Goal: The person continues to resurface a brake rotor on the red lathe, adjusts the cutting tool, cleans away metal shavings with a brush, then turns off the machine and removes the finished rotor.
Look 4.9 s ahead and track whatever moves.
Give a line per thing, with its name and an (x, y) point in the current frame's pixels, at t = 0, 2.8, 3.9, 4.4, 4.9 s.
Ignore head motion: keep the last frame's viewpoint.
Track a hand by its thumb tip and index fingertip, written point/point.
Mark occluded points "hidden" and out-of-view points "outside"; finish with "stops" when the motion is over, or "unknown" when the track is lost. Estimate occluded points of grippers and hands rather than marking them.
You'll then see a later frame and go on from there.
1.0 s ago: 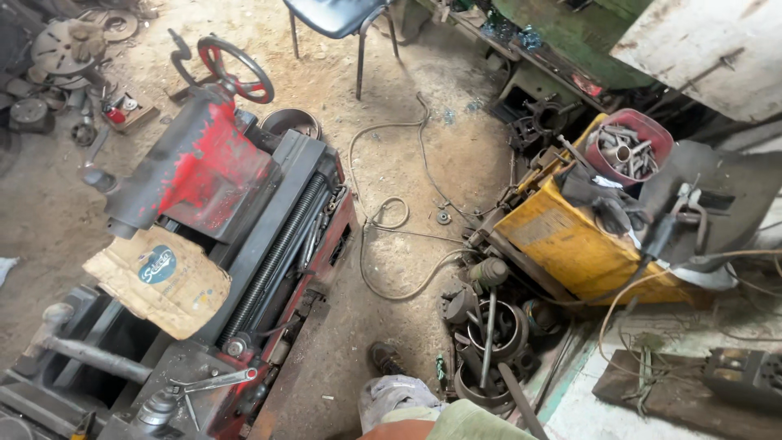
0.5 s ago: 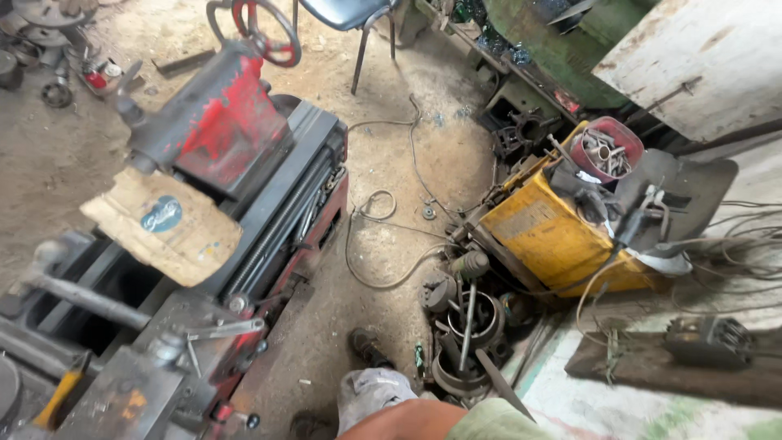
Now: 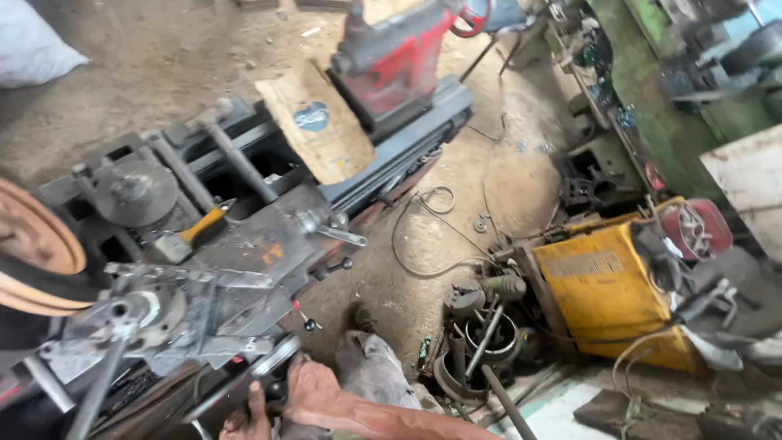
cross-slide handwheel with silver dial: (283, 362) (270, 373) (285, 367) stops
right hand: (271, 405)/(301, 361) (275, 407)/(274, 399) (280, 393)/(276, 382) (303, 374)/(301, 367) (308, 371)/(303, 370)

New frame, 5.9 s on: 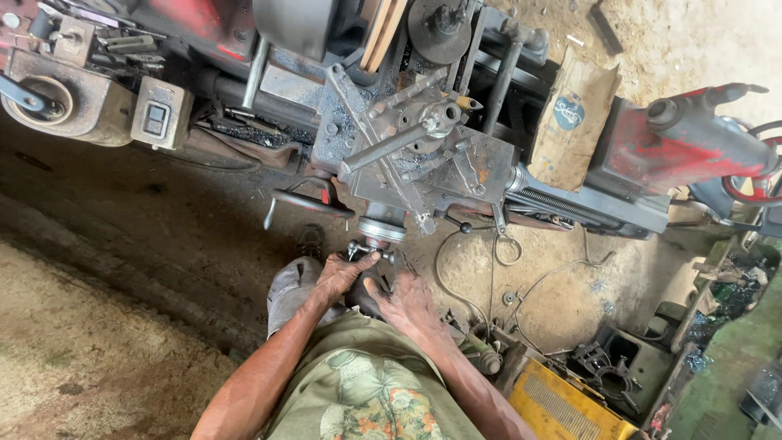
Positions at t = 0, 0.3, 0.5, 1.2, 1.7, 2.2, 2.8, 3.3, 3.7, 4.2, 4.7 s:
left hand: (384, 262)/(363, 274) (384, 261)/(362, 271) (385, 260)/(363, 272) (377, 274)/(357, 281) (361, 278)/(363, 266) (344, 273)/(331, 273) (343, 273)/(340, 284) (355, 261)/(341, 281) (321, 292)/(336, 271) unknown
right hand: (377, 305)/(402, 291) (369, 290)/(394, 288) (368, 284)/(391, 286) (362, 290)/(390, 278) (351, 263)/(399, 245) (363, 255)/(405, 241) (348, 240)/(406, 241) (360, 235)/(409, 242) (365, 238)/(413, 245) (370, 231)/(389, 256) (370, 237)/(389, 248)

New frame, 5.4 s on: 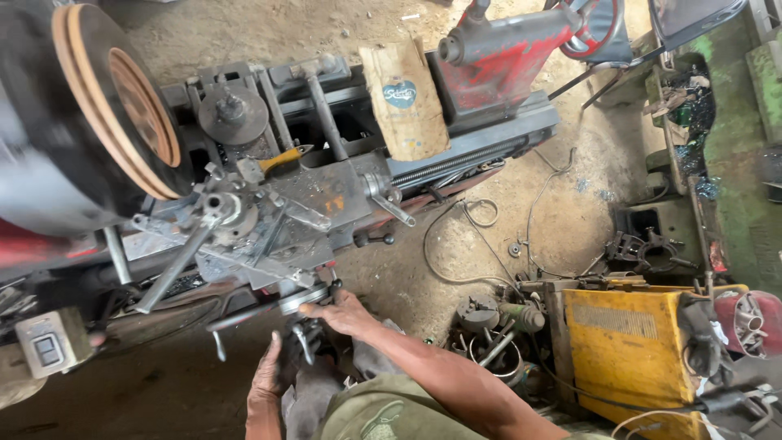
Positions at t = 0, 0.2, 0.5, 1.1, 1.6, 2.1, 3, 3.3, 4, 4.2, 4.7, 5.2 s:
left hand: (277, 337)/(306, 325) (289, 327)/(310, 319) (292, 323)/(310, 312) (293, 319)/(276, 329) (300, 319)/(290, 317) (306, 315)/(287, 322) (316, 309)/(305, 310) (319, 310)/(292, 313) (312, 316)/(282, 316) (308, 320)/(280, 319) (302, 318)/(277, 320) (311, 318)/(282, 324)
right hand: (303, 315)/(328, 315) (305, 315)/(322, 315) (309, 314)/(307, 306) (315, 312)/(310, 305) (319, 312)/(311, 306) (324, 311)/(318, 305) (317, 304)/(349, 306) (320, 316)/(330, 298) (282, 322)/(320, 290) (283, 318)/(319, 297) (293, 314)/(324, 295) (300, 315)/(326, 294)

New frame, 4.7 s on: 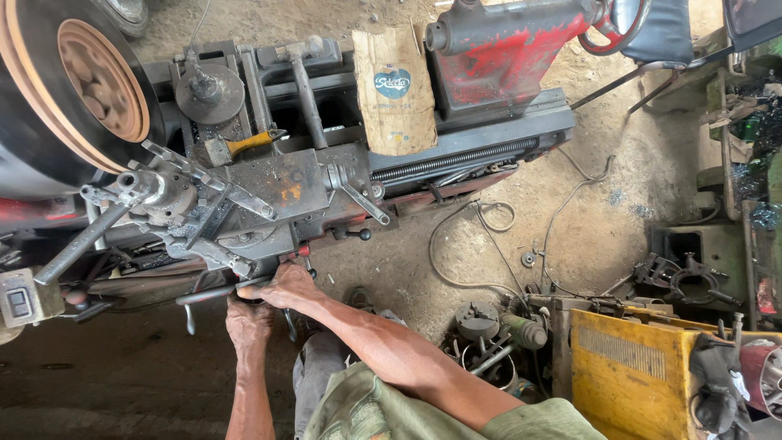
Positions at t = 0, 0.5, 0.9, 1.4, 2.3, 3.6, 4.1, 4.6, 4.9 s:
left hand: (265, 302)/(243, 301) (272, 304)/(245, 305) (269, 317)/(247, 305) (268, 319)/(268, 308) (261, 329)/(264, 330) (282, 315)/(289, 331) (252, 332)/(256, 329) (255, 325)/(257, 338) (254, 324)/(254, 331)
right hand: (238, 298)/(285, 282) (235, 300)/(281, 282) (244, 299)/(286, 286) (246, 301)/(260, 289) (254, 296)/(261, 284) (270, 293)/(266, 279) (275, 290)/(269, 280) (280, 288)/(271, 285) (282, 288)/(274, 293)

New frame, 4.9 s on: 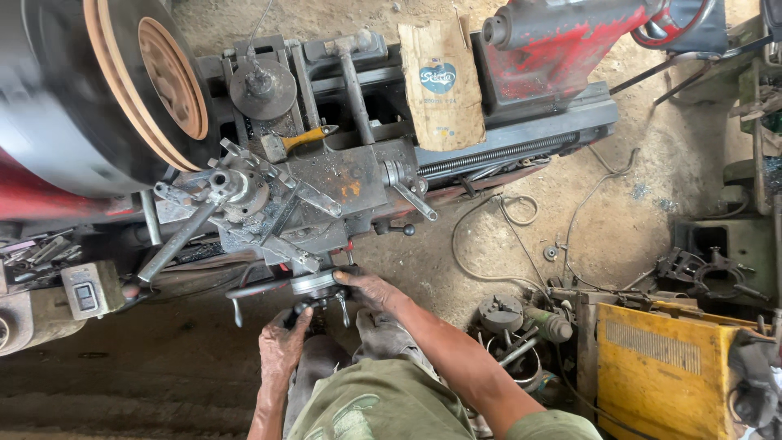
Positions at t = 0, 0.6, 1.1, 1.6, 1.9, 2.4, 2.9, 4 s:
left hand: (310, 316)/(307, 323) (311, 312)/(306, 317) (314, 312)/(308, 321) (318, 314)/(310, 310) (323, 311)/(307, 313) (327, 306)/(311, 309) (306, 308)/(310, 312) (320, 306)/(322, 314)
right hand: (337, 281)/(325, 286) (323, 325)/(347, 299) (316, 328)/(345, 294) (313, 324)/(337, 319) (317, 331)/(338, 316) (315, 321)/(331, 315) (309, 318)/(324, 321) (310, 323)/(314, 309)

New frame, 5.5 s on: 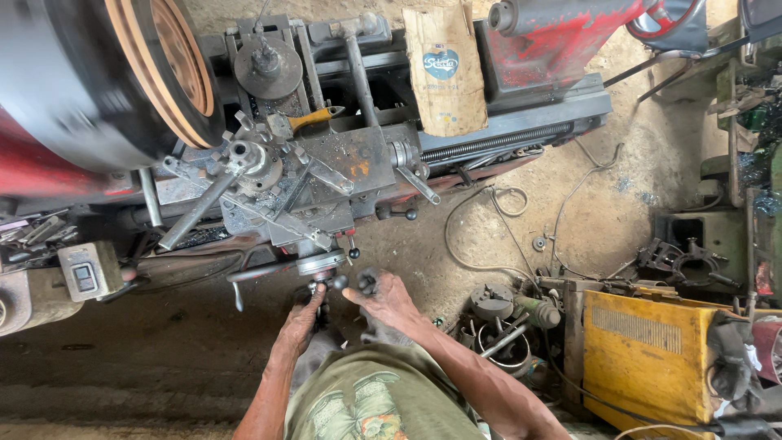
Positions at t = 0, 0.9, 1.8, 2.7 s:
right hand: (344, 297)/(359, 289) (332, 329)/(336, 291) (328, 333)/(341, 288) (330, 331)/(344, 285)

